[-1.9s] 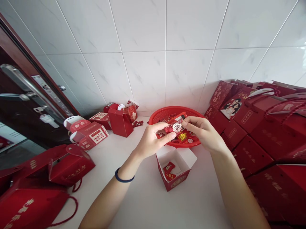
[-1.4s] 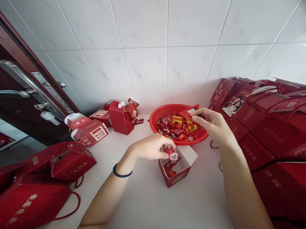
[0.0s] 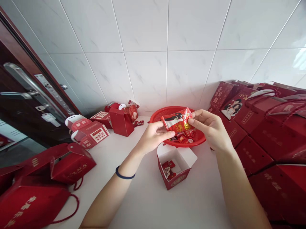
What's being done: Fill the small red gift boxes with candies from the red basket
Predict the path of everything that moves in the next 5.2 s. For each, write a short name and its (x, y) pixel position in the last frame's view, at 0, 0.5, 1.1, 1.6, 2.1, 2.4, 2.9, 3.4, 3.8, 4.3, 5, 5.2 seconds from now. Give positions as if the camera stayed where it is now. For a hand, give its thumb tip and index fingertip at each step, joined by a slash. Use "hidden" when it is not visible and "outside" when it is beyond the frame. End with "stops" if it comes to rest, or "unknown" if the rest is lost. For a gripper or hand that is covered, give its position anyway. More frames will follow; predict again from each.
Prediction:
small red gift box: (175, 168) (175, 168) (175, 168) (175, 168) (175, 168) (175, 168) (174, 175) (173, 176) (172, 178) (173, 180) (176, 180) (177, 181)
red snack packet with gold print: (177, 122) (178, 136) (177, 143) (173, 166) (173, 165) (173, 165) (173, 165) (173, 165) hidden hidden hidden hidden
left hand: (177, 132)/(176, 125) (179, 132)/(177, 135) (173, 127)/(172, 121) (169, 129)/(169, 125) (169, 133)/(171, 131) (164, 136)/(164, 136) (163, 154)/(168, 150) (168, 164)/(164, 144) (173, 171)/(167, 148) (173, 172)/(174, 163) (175, 176)/(174, 168) (176, 176)/(175, 168)
right hand: (188, 119)/(189, 120) (181, 128)/(180, 127) (180, 137)/(181, 140) (179, 156)/(174, 158) unknown

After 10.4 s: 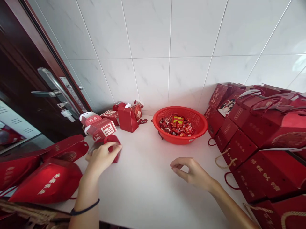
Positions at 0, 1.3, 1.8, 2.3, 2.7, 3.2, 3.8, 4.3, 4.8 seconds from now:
red gift box with cord handles and gold emblem: (109, 149) (176, 167) (172, 168) (170, 169) (169, 167) (174, 159) stops
left hand: (119, 145)/(117, 147) (176, 172)/(184, 150) (163, 163)/(166, 154) (155, 162)/(170, 163) (158, 164)/(165, 145) (168, 163)/(167, 141) (170, 160)/(166, 144) (149, 150)/(154, 139) (146, 139)/(149, 139)
right hand: (174, 169)/(171, 171) (180, 169)/(183, 163) (185, 162)/(184, 159) (177, 178)/(178, 156) (178, 177)/(176, 153) (184, 161)/(187, 146) (187, 157)/(187, 149) (194, 152)/(192, 142) (198, 154)/(194, 148)

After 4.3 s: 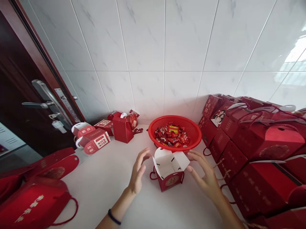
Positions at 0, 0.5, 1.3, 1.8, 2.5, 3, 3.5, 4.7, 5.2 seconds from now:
left hand: (144, 164)/(149, 151) (141, 152)/(144, 151) unknown
right hand: (189, 165)/(187, 155) (192, 167)/(189, 161) (191, 163)/(186, 163) (193, 163)/(188, 164) (192, 162)/(188, 163) (187, 133)/(188, 130) (179, 125)/(179, 125) (190, 124)/(190, 123) (189, 124)/(190, 123)

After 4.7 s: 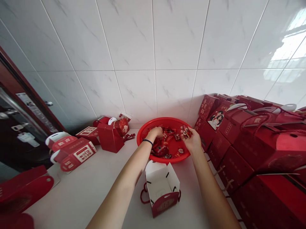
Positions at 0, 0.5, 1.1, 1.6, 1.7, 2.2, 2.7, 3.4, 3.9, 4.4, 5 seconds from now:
handful of red wrapped candies: (186, 133) (184, 132) (184, 132) (182, 131) (182, 131) (184, 132) (185, 131) (180, 144) (166, 154) (163, 169) (150, 197)
small orange-red wrapped candy: hidden hidden hidden hidden hidden hidden hidden (156, 183) (152, 198) hidden hidden
red snack packet with white characters: hidden hidden hidden hidden hidden hidden hidden (172, 135) (158, 150) (147, 150) (149, 153)
left hand: (162, 138)/(163, 136) (165, 134)/(164, 134) (168, 143)/(167, 140) (180, 132)/(176, 131) (180, 133)/(176, 132) (172, 151)/(174, 148) (173, 145)/(174, 143) (159, 182)/(164, 174) (154, 156)/(157, 155) (144, 148)/(146, 149) (147, 150)/(149, 151)
right hand: (187, 128)/(186, 127) (185, 128)/(186, 127) (184, 128)/(185, 127) (182, 128)/(184, 128) (182, 128)/(185, 128) (184, 127)/(187, 127) (185, 126)/(187, 127) (171, 143)/(172, 139) (159, 155)/(160, 152) (157, 171)/(154, 173) (157, 159)/(158, 159)

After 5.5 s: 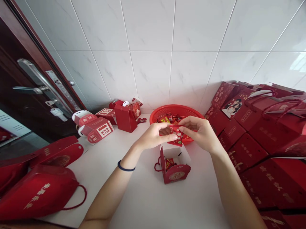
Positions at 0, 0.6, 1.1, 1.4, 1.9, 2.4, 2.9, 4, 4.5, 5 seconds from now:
red snack packet with white characters: (175, 134) (174, 122) (174, 123) (175, 129) (173, 129) (177, 126) (176, 125) (176, 128) (172, 166) (172, 166)
left hand: (178, 136)/(177, 135) (178, 128)/(178, 122) (177, 126)/(175, 124) (172, 122)/(172, 120) (167, 119)/(166, 125) (172, 122)/(173, 124) (175, 126)/(176, 122) (175, 129)/(174, 127) (166, 147)/(167, 146) (164, 158)/(163, 154)
right hand: (178, 127)/(178, 127) (176, 130)/(175, 128) (179, 127)/(179, 127) (179, 132)/(180, 132) (177, 130)/(178, 128) (181, 126)/(180, 125) (181, 127)/(179, 123) (178, 133)/(178, 124) (181, 151)/(175, 148) (185, 154)/(182, 148)

